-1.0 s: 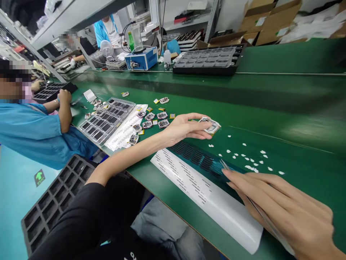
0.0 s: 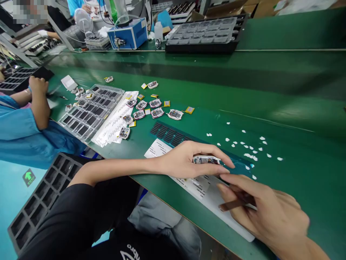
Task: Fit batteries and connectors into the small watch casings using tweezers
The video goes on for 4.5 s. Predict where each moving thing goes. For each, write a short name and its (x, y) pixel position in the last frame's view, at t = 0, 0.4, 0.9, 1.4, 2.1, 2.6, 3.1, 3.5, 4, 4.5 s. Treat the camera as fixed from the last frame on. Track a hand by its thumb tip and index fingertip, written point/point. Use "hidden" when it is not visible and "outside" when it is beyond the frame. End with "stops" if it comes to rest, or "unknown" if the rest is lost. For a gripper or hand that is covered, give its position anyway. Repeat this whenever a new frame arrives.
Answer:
metal tweezers: (238, 203) (239, 195) (237, 193) (245, 195) (248, 187) (241, 185) (234, 188) (228, 190) (236, 205) (256, 175)
white watch casing with yellow battery: (208, 160) (207, 163) (205, 164) (210, 165) (213, 163) (213, 163) (213, 169) (214, 168) (212, 167) (211, 174)
left hand: (233, 173)/(235, 170) (229, 180)/(230, 170) (232, 183)/(227, 174) (216, 161)/(230, 163) (212, 162)/(232, 157) (214, 165)/(225, 161) (209, 170)/(211, 162) (211, 172)/(212, 163) (223, 170)/(216, 162) (209, 176)/(227, 172)
right hand: (223, 179)/(218, 173) (226, 175)/(221, 158) (226, 176)/(215, 169) (231, 172)/(223, 158) (236, 165)/(229, 153) (229, 166)/(225, 152) unknown

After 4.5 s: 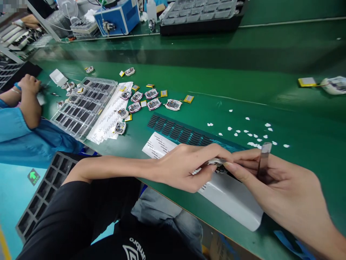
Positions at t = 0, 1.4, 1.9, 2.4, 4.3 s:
metal tweezers: (263, 166) (246, 158) (258, 156) hidden (274, 153)
white watch casing with yellow battery: (212, 166) (214, 153) (214, 149) (217, 151) (223, 163)
left hand: (210, 168)/(230, 164) (214, 148)/(212, 145) (211, 146)/(215, 142) (219, 157)/(221, 145) (223, 169)/(233, 157)
right hand: (222, 161)/(223, 163) (228, 158)/(219, 175) (237, 158)/(225, 170) unknown

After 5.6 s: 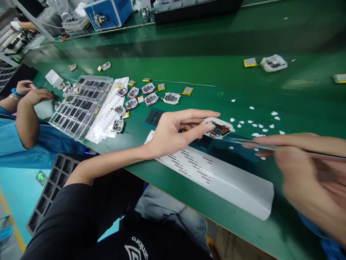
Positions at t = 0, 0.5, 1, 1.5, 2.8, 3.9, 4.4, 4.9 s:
metal tweezers: (287, 149) (274, 155) (263, 160) (301, 161) (250, 200) hidden (267, 191) (293, 186)
white watch casing with yellow battery: (217, 129) (218, 163) (219, 165) (244, 185) (191, 133) (189, 139) (197, 136) (200, 134)
left hand: (216, 129)/(220, 121) (217, 162)/(215, 157) (215, 160)/(211, 155) (211, 161)/(215, 158) (234, 142)/(194, 137) (218, 154)/(205, 143) (223, 142)/(226, 126) (232, 149)/(213, 130)
right hand: (272, 149)/(248, 144) (240, 154)/(230, 153) (239, 157)/(221, 153) (256, 150)/(243, 139) (253, 202)/(219, 177) unknown

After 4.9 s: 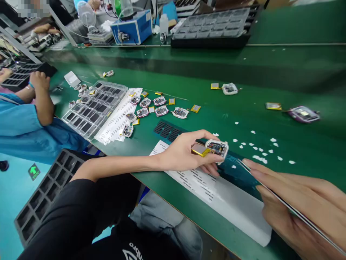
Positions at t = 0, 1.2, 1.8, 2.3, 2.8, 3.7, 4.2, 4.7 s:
metal tweezers: (289, 206) (308, 206) (267, 199) (244, 202) (252, 203) (261, 204) (267, 205) (239, 201)
white watch casing with yellow battery: (216, 149) (158, 84) stops
white watch casing with yellow battery: (230, 89) (228, 94) (238, 178) (224, 174) (222, 168) (224, 167) (225, 165) (224, 170)
left hand: (237, 167)/(220, 147) (229, 97)/(224, 94) (233, 179)/(244, 170) (219, 179)/(235, 172) (227, 174)/(231, 172) (224, 170)/(232, 166) (223, 168)/(227, 159) (228, 177)/(224, 165)
right hand: (254, 183)/(257, 172) (260, 169)/(257, 165) (244, 174)/(246, 171) (236, 179)/(228, 173) (244, 180)/(231, 172) unknown

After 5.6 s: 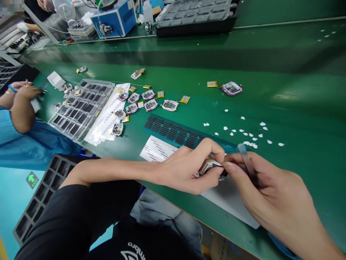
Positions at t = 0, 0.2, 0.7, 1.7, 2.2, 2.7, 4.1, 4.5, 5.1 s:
metal tweezers: (249, 166) (255, 168) (267, 156) (242, 156) (284, 152) (274, 150) (276, 156) (286, 153) (264, 167)
white watch casing with yellow battery: (211, 168) (211, 169) (210, 148) (210, 150) (216, 163) (222, 167) (219, 166) (213, 136) (213, 168)
left hand: (222, 175)/(220, 160) (228, 178)/(230, 162) (218, 143)/(218, 142) (222, 152)/(217, 146) (226, 182)/(231, 160) (230, 188)/(231, 162) (219, 171)/(225, 162) (216, 135)/(216, 132) (209, 164)/(210, 165)
right hand: (223, 163)/(229, 175) (229, 164)/(233, 174) (243, 152)/(230, 170) (233, 156)/(217, 172) (277, 144)/(252, 160) (254, 145)/(239, 161) (248, 153)/(235, 163) (252, 153)/(238, 154) (232, 162)/(219, 163)

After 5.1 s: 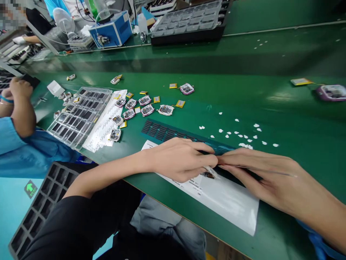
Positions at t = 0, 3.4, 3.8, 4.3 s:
metal tweezers: (258, 170) (251, 196) (253, 192) (268, 213)
white watch casing with yellow battery: (210, 172) (206, 142) (204, 140) (182, 93)
left hand: (206, 168)/(207, 169) (226, 150)/(211, 136) (222, 154)/(208, 133) (180, 84)/(180, 86)
right hand: (227, 166)/(215, 167) (248, 197)/(221, 171) (239, 189)/(226, 175) (225, 167)/(229, 170)

